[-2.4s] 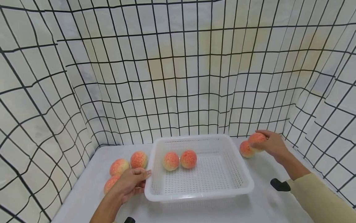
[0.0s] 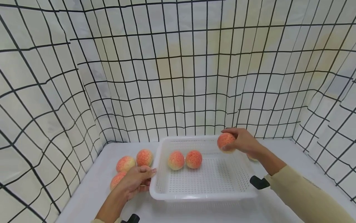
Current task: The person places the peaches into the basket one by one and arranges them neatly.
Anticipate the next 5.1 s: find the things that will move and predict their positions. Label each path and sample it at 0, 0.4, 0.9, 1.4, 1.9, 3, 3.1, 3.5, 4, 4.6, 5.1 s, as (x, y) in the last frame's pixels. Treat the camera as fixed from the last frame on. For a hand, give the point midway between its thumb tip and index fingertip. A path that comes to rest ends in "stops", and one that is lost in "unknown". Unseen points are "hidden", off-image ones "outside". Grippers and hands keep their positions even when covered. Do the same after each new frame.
red-yellow peach: (226, 142) (222, 144) (216, 146) (214, 149) (212, 153) (209, 158) stops
right hand: (214, 140) (210, 141) (205, 143) (203, 146) (202, 151) (200, 156) (200, 155) (202, 153) (212, 140) (237, 132) (253, 138)

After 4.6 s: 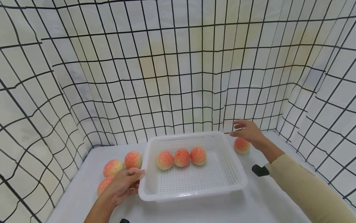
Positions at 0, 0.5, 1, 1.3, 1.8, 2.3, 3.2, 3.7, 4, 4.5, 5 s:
red-yellow peach: (242, 146) (242, 146) (241, 145) (241, 145) (241, 145) (243, 145) (241, 142) (236, 141) (232, 141) (227, 142) (220, 144)
right hand: (224, 128) (239, 133) (235, 141) (235, 141) (235, 142) (236, 142) (234, 137) (229, 135) (225, 136) (219, 138) (212, 141)

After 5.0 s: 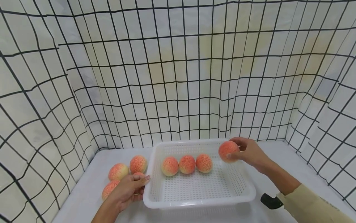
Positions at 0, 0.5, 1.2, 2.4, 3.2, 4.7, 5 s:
red-yellow peach: (229, 152) (223, 155) (223, 160) (221, 168) (221, 170) (222, 174) (222, 174)
right hand: (219, 148) (213, 152) (211, 157) (211, 165) (210, 168) (208, 149) (212, 143)

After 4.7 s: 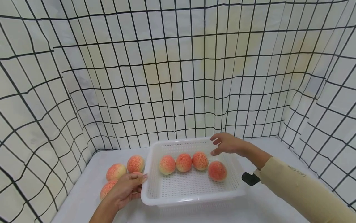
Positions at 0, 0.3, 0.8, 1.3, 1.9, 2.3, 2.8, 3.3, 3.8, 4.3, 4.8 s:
left hand: (143, 176) (143, 176) (143, 176) (143, 176) (143, 175) (143, 176) (140, 176) (113, 171) (105, 185) (107, 185) (105, 183)
right hand: (203, 147) (207, 141) (215, 136) (226, 140) (227, 148) (225, 150) (224, 153) stops

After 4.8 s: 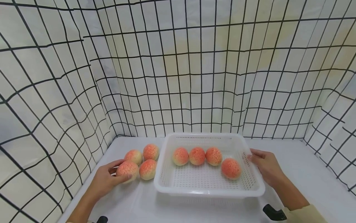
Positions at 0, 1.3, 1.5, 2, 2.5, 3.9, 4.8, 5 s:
red-yellow peach: (127, 172) (149, 154) (154, 153) (167, 151) (179, 151) (200, 149) (206, 161) (207, 163)
left hand: (123, 167) (144, 151) (150, 150) (163, 149) (175, 147) (196, 147) (203, 160) (204, 161)

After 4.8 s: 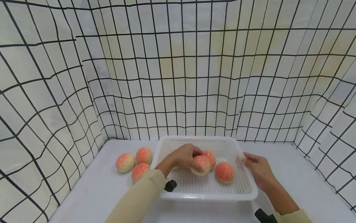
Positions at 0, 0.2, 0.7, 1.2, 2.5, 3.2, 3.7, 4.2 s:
red-yellow peach: (141, 173) (141, 173) (141, 173) (141, 173) (141, 172) (140, 171) (139, 165) (138, 159)
left hand: (197, 164) (198, 165) (198, 170) (196, 167) (135, 167) (137, 169) (134, 162) (135, 156)

